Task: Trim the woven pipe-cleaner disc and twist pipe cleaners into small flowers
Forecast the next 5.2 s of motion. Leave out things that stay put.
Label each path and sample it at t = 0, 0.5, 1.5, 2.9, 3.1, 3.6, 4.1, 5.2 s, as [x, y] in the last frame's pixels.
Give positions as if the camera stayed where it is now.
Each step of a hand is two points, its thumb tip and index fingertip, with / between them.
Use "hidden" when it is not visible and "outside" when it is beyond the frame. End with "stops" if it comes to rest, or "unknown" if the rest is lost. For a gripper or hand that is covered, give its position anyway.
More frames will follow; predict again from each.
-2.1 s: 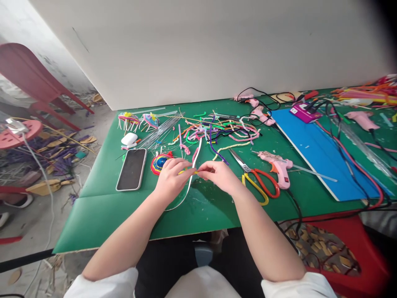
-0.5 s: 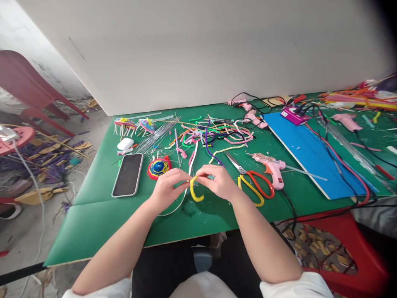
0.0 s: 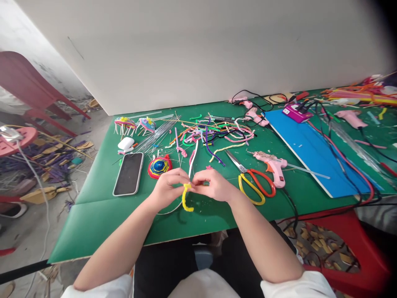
yellow pipe cleaner: [185, 196] [174, 173] [183, 173] [203, 169] [201, 167] [201, 165] [202, 173] [205, 172]
left hand: [193, 188]/[194, 188] [185, 171]/[183, 170] [184, 168]/[185, 185] [204, 168]/[203, 173] [200, 169]/[201, 170] [198, 169]/[200, 168] [203, 175]/[201, 178] [208, 172]/[205, 177]
right hand: [190, 189]/[195, 192] [191, 176]/[190, 179] [191, 175]/[188, 179] [206, 161]/[204, 163] [219, 153]/[215, 154] [203, 165]/[200, 164] [208, 168]/[201, 169] [207, 164]/[207, 171]

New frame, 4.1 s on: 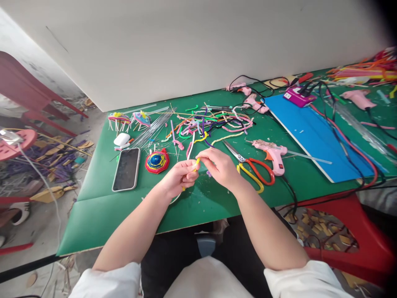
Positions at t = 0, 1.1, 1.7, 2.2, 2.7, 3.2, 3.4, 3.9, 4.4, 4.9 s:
yellow pipe cleaner: [197, 165] [200, 164] [201, 164] [202, 163] [202, 164] [201, 163] [203, 163] [204, 162] [193, 169] [192, 176]
scissors with red and yellow handles: [246, 163] [246, 163] [246, 163] [246, 163] [246, 163] [246, 163] [246, 163] [246, 163] [246, 165] [248, 174]
right hand: [203, 159]/[196, 160] [202, 155]/[203, 163] [205, 160]/[203, 163] [208, 163]/[204, 164] [207, 161]/[202, 162] [232, 142]/[228, 142] [212, 160]/[209, 158] [210, 153]/[208, 158] [249, 177]/[255, 173] [238, 192]/[253, 169]

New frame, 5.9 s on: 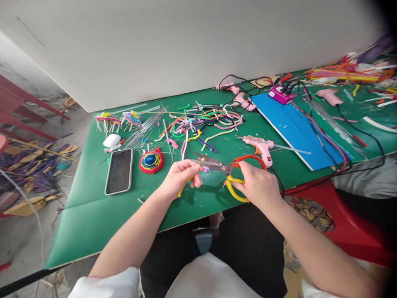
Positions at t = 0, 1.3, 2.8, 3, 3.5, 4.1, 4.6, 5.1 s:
yellow pipe cleaner: [188, 180] [195, 170] [185, 151] [187, 151] [191, 155] [195, 155] [194, 158] [192, 162]
scissors with red and yellow handles: [231, 170] [242, 161] [238, 156] stops
left hand: [201, 165]/[201, 173] [203, 166]/[202, 171] [186, 154]/[188, 149] [190, 156]/[191, 153] [192, 158]/[193, 156] [194, 161]/[195, 152] [192, 164]/[195, 159] [190, 160]/[192, 158]
right hand: [229, 178]/[239, 165] [235, 170]/[246, 162] [193, 154]/[192, 157] [192, 156]/[191, 159] [194, 159]/[193, 159] [197, 152]/[197, 155] [193, 153]/[193, 158] [193, 153]/[194, 159]

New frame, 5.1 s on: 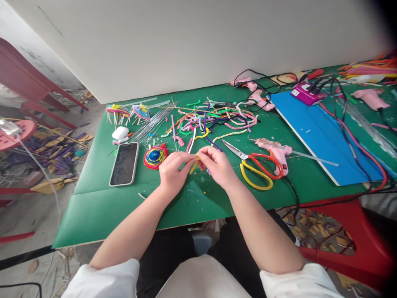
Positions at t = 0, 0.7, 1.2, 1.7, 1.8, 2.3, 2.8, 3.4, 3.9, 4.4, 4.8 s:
yellow pipe cleaner: [196, 163] [196, 163] [197, 164] [192, 157] [193, 160] [200, 149] [203, 148] [200, 151] [198, 155] stops
blue and pink woven pipe-cleaner disc: [141, 112] [141, 112] [141, 112] [141, 112] [141, 112] [141, 112] [140, 111] [130, 108] [134, 109] [139, 107] [161, 105]
left hand: [194, 160]/[196, 159] [196, 158]/[194, 156] [196, 158]/[195, 159] [195, 159]/[195, 158] [192, 160]/[197, 158] [134, 115]/[127, 110] [141, 110]/[124, 105] [117, 114]/[111, 93] [136, 111]/[126, 103] [138, 107]/[129, 104] [106, 112]/[104, 114]
right hand: [198, 153]/[198, 159] [199, 154]/[198, 160] [199, 156]/[197, 161] [198, 153]/[199, 159] [197, 154]/[199, 161] [205, 147]/[205, 152] [208, 147]/[206, 153] [206, 149]/[205, 155] [203, 153]/[203, 160] stops

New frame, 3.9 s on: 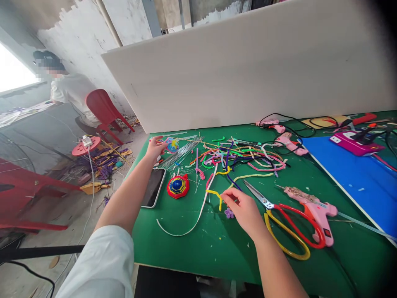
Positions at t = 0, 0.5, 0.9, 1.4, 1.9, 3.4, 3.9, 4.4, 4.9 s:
blue and pink woven pipe-cleaner disc: [171, 145] [174, 143] [191, 144] [191, 144] [191, 144] [191, 144] [191, 144] [191, 144] [195, 145]
left hand: [170, 144]/[164, 137] [173, 140]/[166, 137] [149, 142]/[147, 142] [156, 149]/[154, 149] [145, 144]/[148, 144] [154, 141]/[152, 141] [157, 147]/[154, 147] [154, 148]/[152, 146] [199, 143]/[200, 148]

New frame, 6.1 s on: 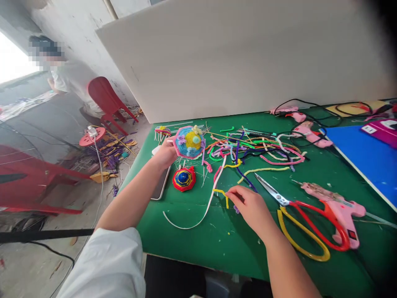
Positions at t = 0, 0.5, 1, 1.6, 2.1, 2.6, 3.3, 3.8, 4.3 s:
blue and pink woven pipe-cleaner disc: [189, 142] [182, 132] [175, 130] [177, 133] stops
left hand: [187, 146]/[189, 141] [182, 138]/[180, 138] [175, 130]/[175, 133] [177, 138]/[175, 138] [181, 138]/[180, 137] [180, 140]/[179, 138] [206, 179]/[209, 174] [222, 194]/[223, 189] [221, 199]/[228, 198]

